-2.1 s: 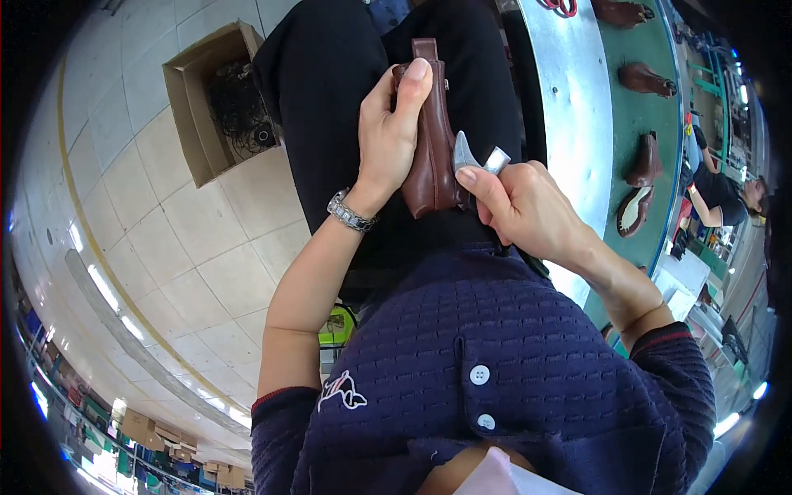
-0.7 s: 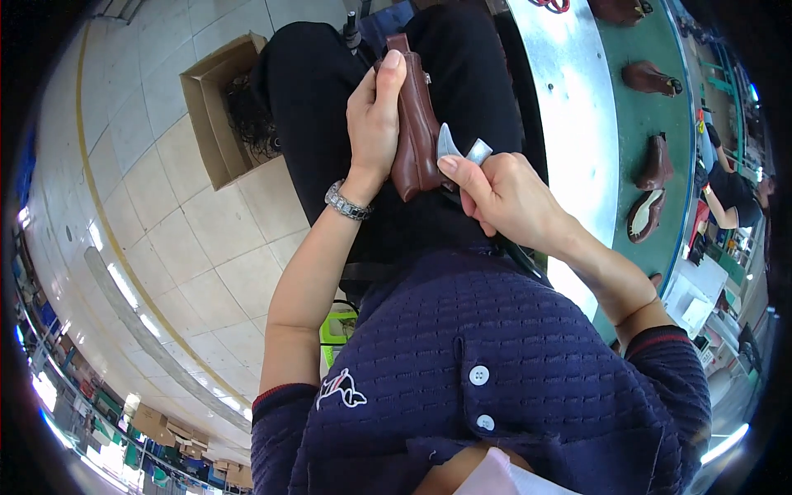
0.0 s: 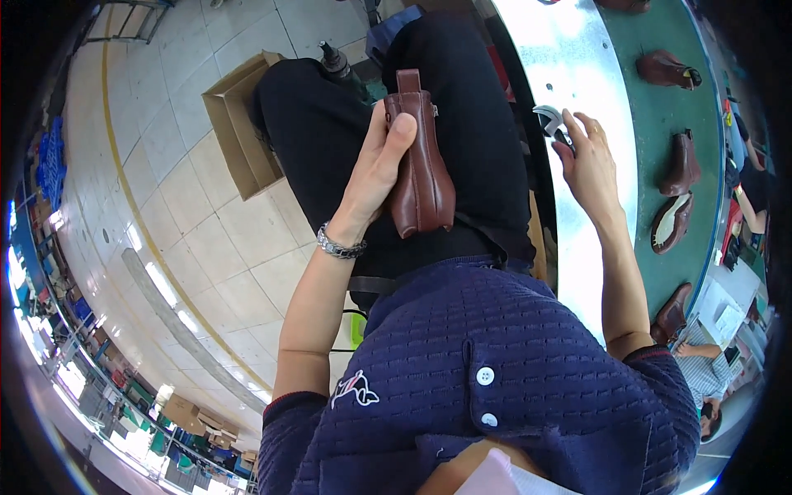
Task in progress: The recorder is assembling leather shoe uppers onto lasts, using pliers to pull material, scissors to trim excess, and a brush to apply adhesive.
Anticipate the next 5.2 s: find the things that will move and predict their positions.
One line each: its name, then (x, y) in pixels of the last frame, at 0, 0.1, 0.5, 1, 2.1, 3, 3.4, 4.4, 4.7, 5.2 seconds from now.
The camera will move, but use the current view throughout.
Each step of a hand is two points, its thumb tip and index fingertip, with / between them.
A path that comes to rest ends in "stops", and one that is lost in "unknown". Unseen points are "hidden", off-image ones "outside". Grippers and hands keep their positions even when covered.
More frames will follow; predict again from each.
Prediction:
brown leather boot on last: (421, 163) (422, 166) (411, 156) (385, 181) (397, 151) (407, 169) (413, 175) (390, 165) (388, 162) (396, 155)
green-handled lasting pliers: (563, 134) (578, 141) stops
left hand: (401, 106)/(419, 105) (412, 119)/(420, 106) (412, 120)/(400, 91) (415, 209)/(396, 169) (428, 223)/(379, 168) (408, 129)/(399, 107) (409, 134)/(401, 114) (390, 133)/(387, 124) (391, 128)/(392, 120) (358, 109)/(409, 104)
right hand: (556, 141)/(561, 112) (500, 162)/(503, 90) (427, 178)/(415, 90) (345, 179)/(371, 159) (419, 22)/(373, 26) (396, 109)/(382, 95) (385, 107)/(393, 93) (408, 201)/(401, 98) (413, 208)/(403, 95) (416, 242)/(418, 119)

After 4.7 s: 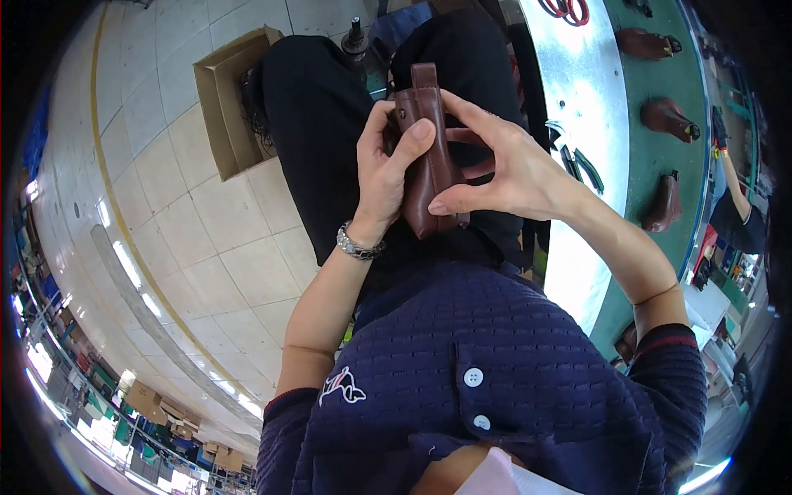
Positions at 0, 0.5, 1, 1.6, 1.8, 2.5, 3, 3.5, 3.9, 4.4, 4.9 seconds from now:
brown leather boot on last: (428, 161) (429, 152) outside (565, 34) (567, 83) (561, 108) (614, 109) (702, 202) (677, 185) stops
brown leather boot on last: (668, 120) (668, 120) (668, 120) (668, 120) (668, 120) (668, 120) (668, 120) (668, 120) (668, 120) (669, 125) (653, 105)
left hand: (423, 124)/(417, 116) (381, 99)/(430, 101) unknown
right hand: (437, 210)/(435, 92) (427, 244)/(451, 119) (533, 104)/outside (525, 139)/(615, 65) (498, 178)/(587, 122) (570, 28)/(542, 17) (678, 87)/(660, 62) (719, 249)/(713, 262) (664, 197)/(654, 183) (675, 127)/(676, 138) unknown

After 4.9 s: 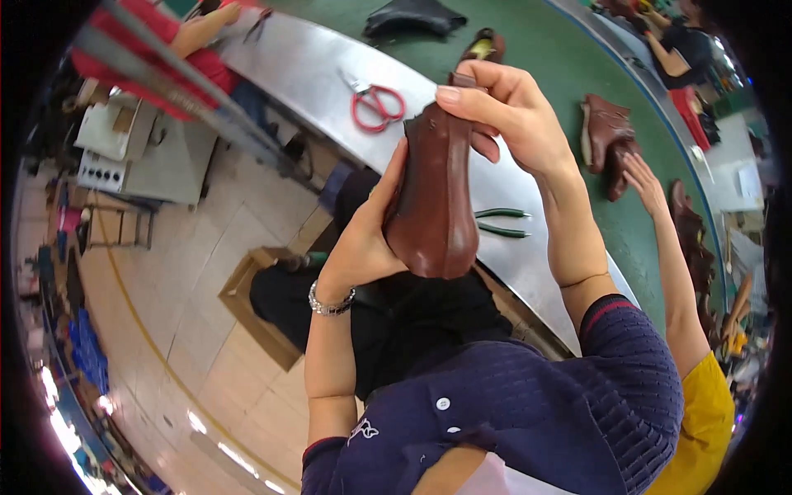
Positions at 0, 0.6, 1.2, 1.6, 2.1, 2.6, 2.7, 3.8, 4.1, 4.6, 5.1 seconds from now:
brown leather boot on last: (433, 192) (356, 222) (404, 287) (399, 288) (358, 294) (365, 301) (366, 301) (374, 303) (340, 286) (324, 287) (326, 288)
green-handled lasting pliers: (497, 222) (497, 222) (497, 222) (497, 222) (497, 222) (497, 222) (497, 222) (497, 222) (497, 222) (477, 219) (327, 259)
thin black tie band: hidden hidden hidden hidden hidden hidden hidden hidden (355, 316) (288, 274) (307, 270)
left hand: (442, 257)/(406, 140) (389, 276)/(316, 195) (408, 287)/(380, 267) (409, 285)/(384, 265) (345, 294)/(359, 266) (343, 302)/(367, 271) (343, 303)/(368, 271) (352, 297)/(367, 270) (300, 279)/(340, 262) (292, 277)/(316, 259) (273, 280)/(279, 266)
right hand: (443, 94)/(457, 118) (365, 154)/(345, 155) (415, 290)/(419, 284) (423, 291)/(426, 278) (384, 344)/(358, 285) (396, 334)/(366, 295) (395, 334)/(366, 295) (331, 289)/(344, 270) (401, 216)/(402, 188) (489, 226)/(483, 200) (344, 260)/(341, 229)

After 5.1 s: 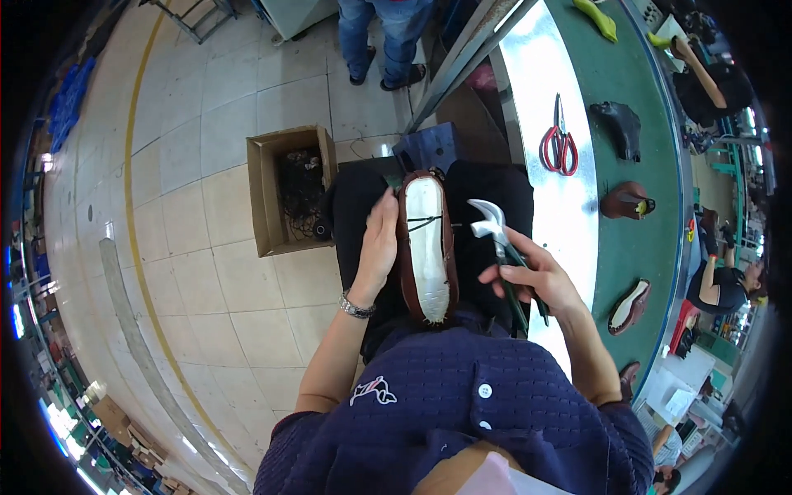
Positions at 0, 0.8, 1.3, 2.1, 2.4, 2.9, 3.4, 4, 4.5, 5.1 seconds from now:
brown leather boot on last: (427, 247) (430, 255) (427, 248) (424, 248) (421, 242) (413, 243) (419, 239) (420, 240) (410, 241) (410, 238)
green-handled lasting pliers: (506, 257) (455, 224) (451, 222) (443, 190) (521, 194) (559, 230) stops
red-handled scissors: (558, 140) (558, 140) (558, 140) (558, 140) (558, 140) (549, 135) (534, 194) (472, 280) (526, 252) (580, 253)
thin black tie band: (424, 220) (429, 227) (423, 224) (421, 220) (419, 214) (403, 212) (404, 208) (409, 210) (398, 208) (365, 209)
left hand: (390, 203)/(390, 188) (420, 189)/(427, 174) (415, 179)/(424, 165) (413, 194)/(413, 165) (411, 233)/(389, 189) (406, 250)/(385, 233) (392, 244)/(390, 249) (402, 248)/(396, 239) (391, 238)/(372, 210) (371, 213)/(366, 205)
right hand: (507, 264)/(500, 226) (450, 244)/(454, 204) (460, 246)/(459, 201) (445, 213)/(443, 152) (510, 214)/(529, 170) (557, 165)/(568, 156) (540, 208)/(520, 206) (481, 278)/(461, 313) (509, 263)/(510, 276) (611, 222)/(635, 228)

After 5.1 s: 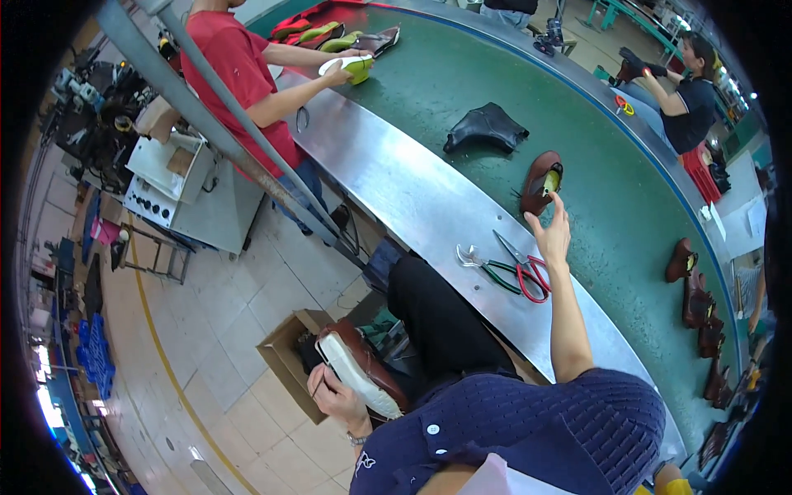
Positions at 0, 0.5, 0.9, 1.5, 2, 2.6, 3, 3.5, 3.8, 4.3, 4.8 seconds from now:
brown leather boot on last: (361, 371) (362, 370) (362, 370) (363, 371) (365, 362) (405, 372) (434, 367) (417, 359) (393, 370) (395, 380) (387, 387)
brown leather boot on last: (541, 183) (505, 195) (401, 180) (404, 228) stops
green-handled lasting pliers: (491, 269) (491, 269) (491, 269) (491, 269) (491, 269) (491, 269) (491, 269) (491, 269) (480, 258) (471, 307) (434, 394)
thin black tie band: (322, 371) (236, 452) hidden hidden hidden hidden hidden hidden hidden hidden hidden
left hand: (326, 372)/(322, 368) (233, 442)/(230, 435) (309, 417)/(305, 412) (352, 366)/(348, 352) (408, 390)/(350, 350) (411, 365)/(384, 335) (458, 358)/(423, 340) (427, 343)/(410, 329) (377, 360)/(382, 334) (381, 360)/(390, 348) (374, 367)/(390, 357)
right hand: (532, 214)/(555, 194) (531, 194)/(542, 200) (408, 211)/(419, 201) (385, 337)/(380, 319) (401, 390)/(373, 349) (437, 398)/(416, 358) (449, 375)/(459, 368) (426, 366)/(439, 353) (478, 269)/(485, 246) (468, 315)/(461, 303) (413, 395)/(452, 401)

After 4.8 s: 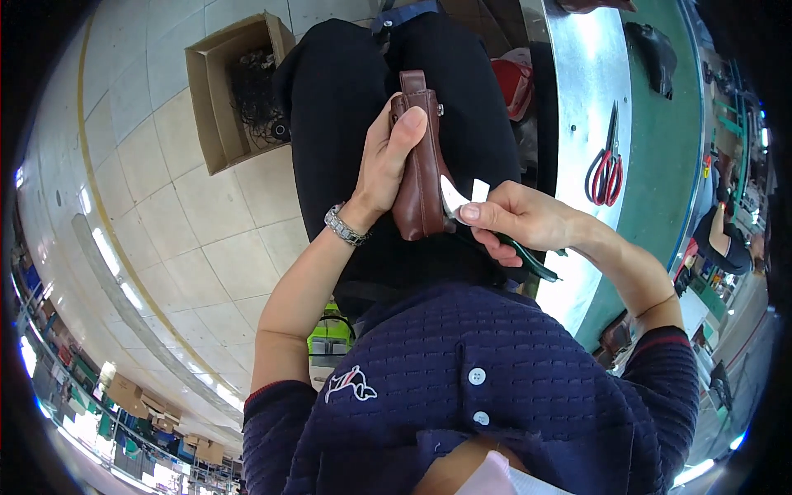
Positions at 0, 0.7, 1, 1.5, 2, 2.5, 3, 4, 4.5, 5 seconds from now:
brown leather boot on last: (421, 163) (431, 163) (430, 166) (423, 159) (437, 154) (436, 185) (429, 163) (418, 208) (427, 154) (426, 98)
green-handled lasting pliers: (493, 225) (490, 228) (494, 222) (493, 217) (578, 120) (579, 131) stops
left hand: (420, 112)/(431, 116) (421, 104)/(436, 110) (423, 113)/(438, 114) (408, 102)/(433, 107) (446, 100)/(464, 114) (474, 197)/(436, 103) (458, 149)/(427, 96) (473, 237)/(433, 204) (443, 225)/(421, 148) (449, 177)/(398, 52)
right hand: (463, 207)/(504, 252) (458, 218)/(497, 255) (465, 198)/(506, 246) (443, 193)/(507, 246) (570, 113)/(573, 118) (488, 157)/(473, 118) (443, 109)/(452, 112) (387, 164)/(415, 163) (480, 112)/(456, 91) (522, 34)/(483, 1)

